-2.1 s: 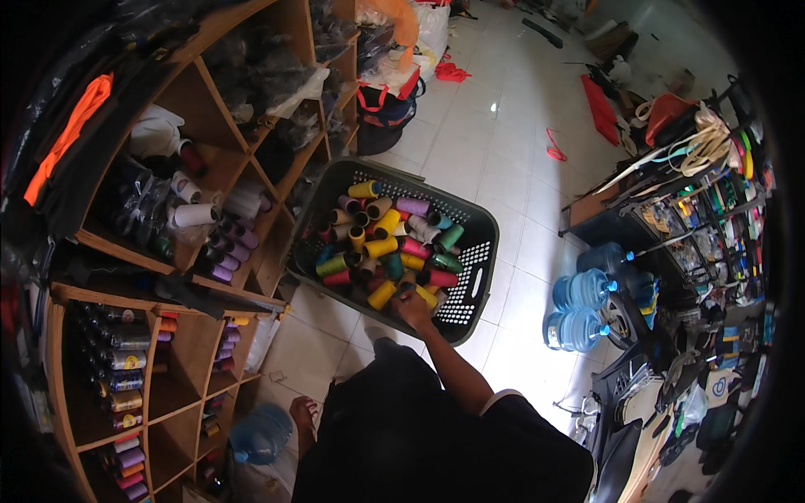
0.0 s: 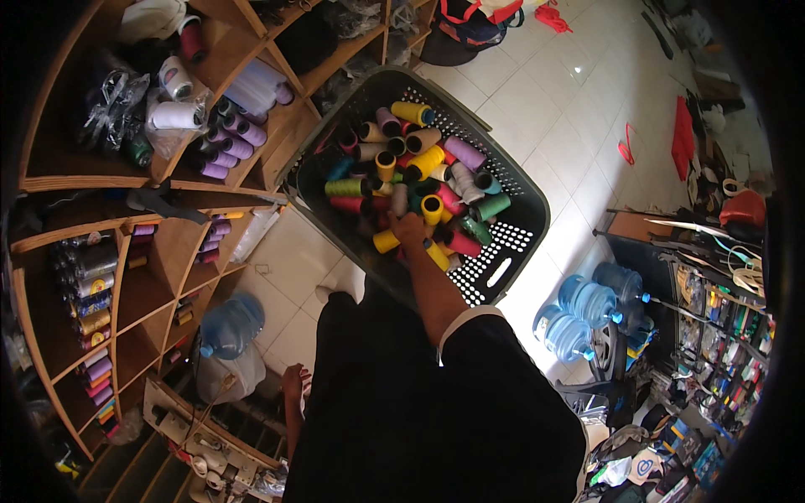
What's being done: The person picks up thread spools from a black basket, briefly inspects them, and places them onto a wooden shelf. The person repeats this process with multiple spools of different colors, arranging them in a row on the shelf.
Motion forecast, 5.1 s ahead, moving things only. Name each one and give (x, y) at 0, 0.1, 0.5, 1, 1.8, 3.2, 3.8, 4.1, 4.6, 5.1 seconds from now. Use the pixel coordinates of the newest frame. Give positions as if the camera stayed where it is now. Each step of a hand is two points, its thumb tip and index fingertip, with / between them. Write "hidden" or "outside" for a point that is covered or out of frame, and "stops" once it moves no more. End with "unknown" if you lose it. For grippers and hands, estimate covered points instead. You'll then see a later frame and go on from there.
beige thread spool: (400, 200) (398, 196) (385, 198) (334, 229) (280, 256) (248, 280) (248, 270) (248, 273) (248, 281) (238, 294)
left hand: (299, 363)/(301, 364) (298, 362)/(300, 363) (299, 292)/(298, 283) (344, 264)/(331, 230) (275, 281)/(275, 248) (244, 307)/(244, 260) (252, 294)/(236, 251) (256, 290)/(234, 254) (239, 302)/(240, 249) (210, 316)/(240, 244)
right hand: (387, 211)/(405, 219) (386, 209)/(404, 217) (384, 224)/(395, 222) (366, 272)/(384, 239) (419, 221)/(427, 211) (396, 214)/(402, 193) (291, 298)/(284, 254) (302, 288)/(303, 274) (295, 301)/(307, 292) (296, 303)/(305, 291)

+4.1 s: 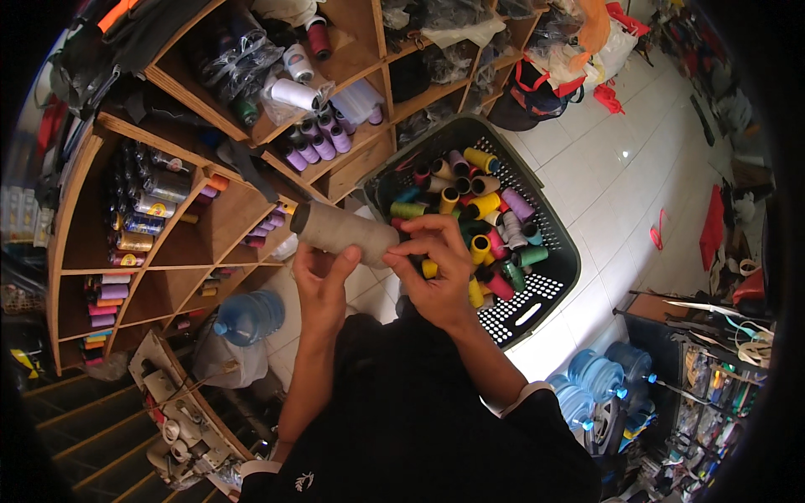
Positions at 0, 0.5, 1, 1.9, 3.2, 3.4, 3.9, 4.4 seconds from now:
beige thread spool: (346, 234) (343, 241) (336, 245) (356, 244) (353, 238) (349, 240) (349, 234) (301, 251)
left hand: (349, 249)/(333, 218) (335, 251)/(340, 216) (306, 252)/(348, 208) (354, 278)/(352, 224) (374, 276)/(339, 218) (364, 276)/(338, 219) (368, 275)/(337, 217) (318, 293)/(289, 242)
right hand: (389, 260)/(398, 246) (385, 265)/(398, 260) (381, 269)/(392, 262) (388, 281)/(390, 273) (456, 217)/(457, 214) (477, 222)/(484, 211) (392, 269)/(391, 251) (338, 266)/(342, 263)

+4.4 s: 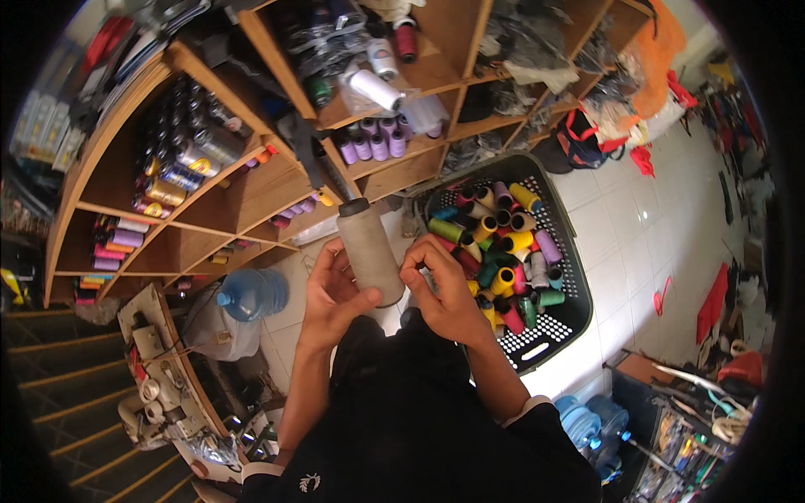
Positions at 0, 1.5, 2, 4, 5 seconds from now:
beige thread spool: (370, 251) (235, 202) (224, 188) hidden (222, 186)
left hand: (381, 297)/(356, 238) (240, 215)/(233, 208) (234, 193)/(235, 187) (242, 212)/(249, 206) (297, 331)/(301, 334)
right hand: (404, 274)/(408, 272) (252, 203)/(247, 192) (235, 191)/(232, 181) (251, 206)/(247, 206) (477, 323)/(483, 322)

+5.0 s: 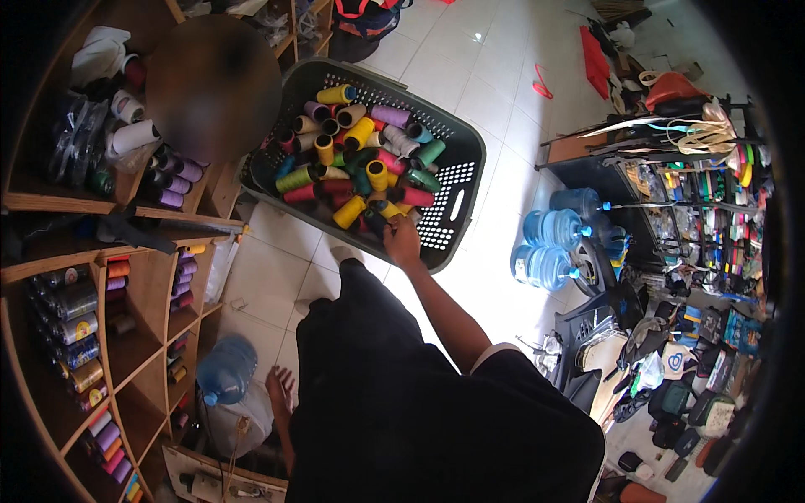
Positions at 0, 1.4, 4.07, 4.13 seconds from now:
left hand: (272, 366)/(278, 365) (304, 365)/(306, 364) (304, 367)/(306, 368) (306, 369)/(308, 370)
right hand: (387, 227)/(392, 221) (362, 197)/(376, 177) (351, 209)/(356, 197) (337, 204)/(341, 194)

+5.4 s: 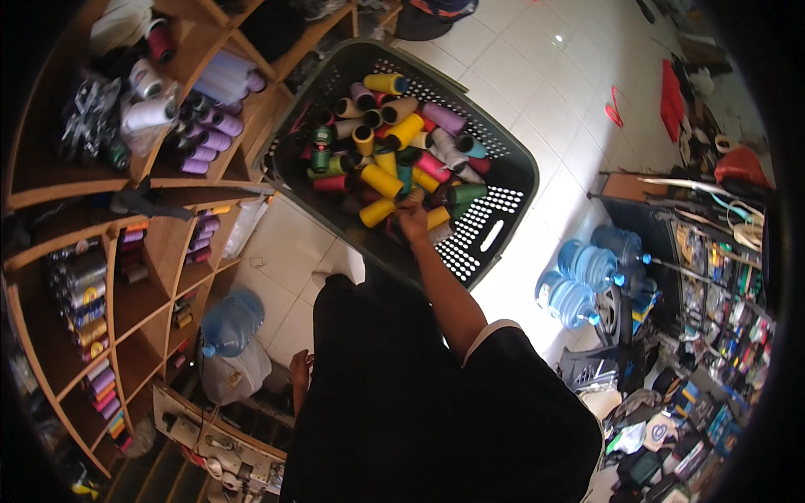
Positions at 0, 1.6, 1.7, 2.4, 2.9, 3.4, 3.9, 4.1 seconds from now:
light grey thread spool: hidden (456, 182) (456, 181) (411, 175) (230, 277) (180, 343) (167, 376) (163, 380)
left hand: (303, 350)/(306, 349) (292, 335)/(292, 335) (292, 336)/(293, 336) (312, 249)/(318, 236) (224, 309)/(219, 261) (207, 360)/(172, 333) (182, 412)/(165, 354) (174, 417)/(166, 356)
right hand: (396, 211)/(402, 206) (444, 183)/(459, 171) (445, 184)/(458, 174) (423, 207)/(423, 191) (282, 288)/(275, 258) (200, 347)/(204, 337) (176, 355)/(173, 337) (186, 356)/(174, 335)

